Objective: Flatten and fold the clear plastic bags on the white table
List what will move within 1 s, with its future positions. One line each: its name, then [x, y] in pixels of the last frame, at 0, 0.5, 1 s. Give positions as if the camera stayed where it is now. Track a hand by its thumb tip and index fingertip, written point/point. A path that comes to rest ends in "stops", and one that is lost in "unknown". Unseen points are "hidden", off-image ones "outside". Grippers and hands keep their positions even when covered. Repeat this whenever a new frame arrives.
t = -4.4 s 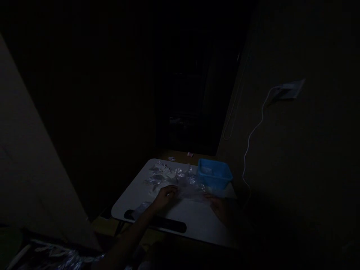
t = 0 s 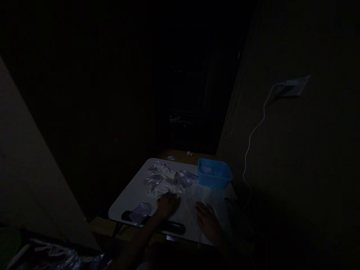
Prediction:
left hand: [178, 198]/[176, 199] [180, 199]/[181, 193] [183, 204]/[186, 198]

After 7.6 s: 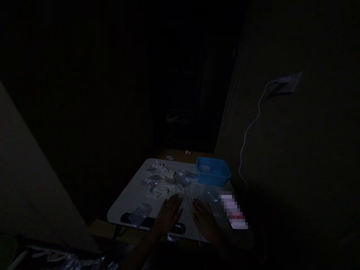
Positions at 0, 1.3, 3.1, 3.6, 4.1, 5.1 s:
left hand: [180, 210]/[183, 199] [168, 235]/[178, 221] [175, 208]/[175, 210] [175, 204]/[175, 191] [175, 211]/[180, 203] [174, 206]/[180, 193]
right hand: [194, 215]/[190, 203] [192, 228]/[188, 230] [197, 215]/[195, 214] unknown

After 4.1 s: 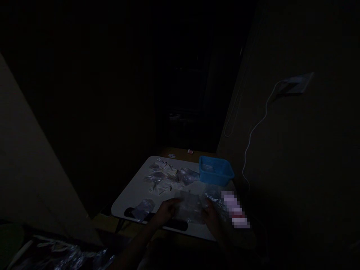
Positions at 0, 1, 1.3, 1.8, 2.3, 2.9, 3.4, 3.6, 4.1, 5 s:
left hand: [177, 208]/[182, 201] [177, 203]/[183, 190] [177, 201]/[180, 189] [191, 221]/[191, 204] [185, 217]/[183, 203] [183, 215]/[183, 203] [184, 216]/[183, 203] [184, 215]/[183, 202] [184, 216]/[183, 203] [183, 206]/[182, 195]
right hand: [203, 210]/[203, 198] [203, 214]/[198, 213] [204, 214]/[198, 214] [204, 214]/[198, 213] [207, 210]/[202, 211] [188, 228]/[188, 212] [192, 216]/[191, 204] [194, 216]/[195, 203] [191, 209]/[194, 197] [194, 209]/[196, 197]

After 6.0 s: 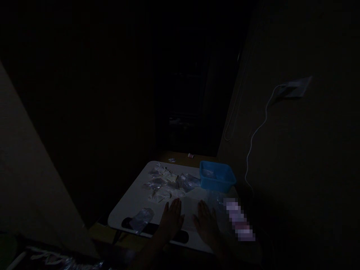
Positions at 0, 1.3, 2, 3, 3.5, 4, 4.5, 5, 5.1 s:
large clear plastic bag: [190, 211] [189, 211] [190, 212] [195, 216] [190, 216] [189, 216] [189, 214] [189, 220] [189, 219]
left hand: [183, 215]/[182, 202] [183, 213]/[183, 200] [195, 227]/[200, 212] [195, 225]/[202, 226] [186, 195]/[187, 198] [184, 209]/[181, 215] [181, 209]/[183, 215] [178, 212]/[180, 216] [179, 211]/[181, 213]
right hand: [193, 215]/[196, 203] [194, 215]/[197, 204] [204, 211]/[203, 201] [211, 208]/[208, 203] [200, 211]/[198, 212] [199, 214]/[198, 216] [200, 213]/[200, 218] [203, 212]/[201, 211] [204, 211]/[201, 208]

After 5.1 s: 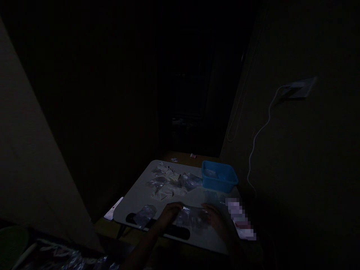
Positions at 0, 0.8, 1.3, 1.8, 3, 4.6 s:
left hand: [181, 208]/[183, 210] [187, 216]/[191, 203] [188, 219]/[188, 205] [188, 217]/[188, 205] [189, 217]/[188, 204] [185, 218]/[186, 203]
right hand: [205, 209]/[203, 206] [185, 214]/[185, 201] [190, 218]/[190, 206] [194, 213]/[196, 204] [203, 213]/[205, 202] [196, 211]/[190, 203]

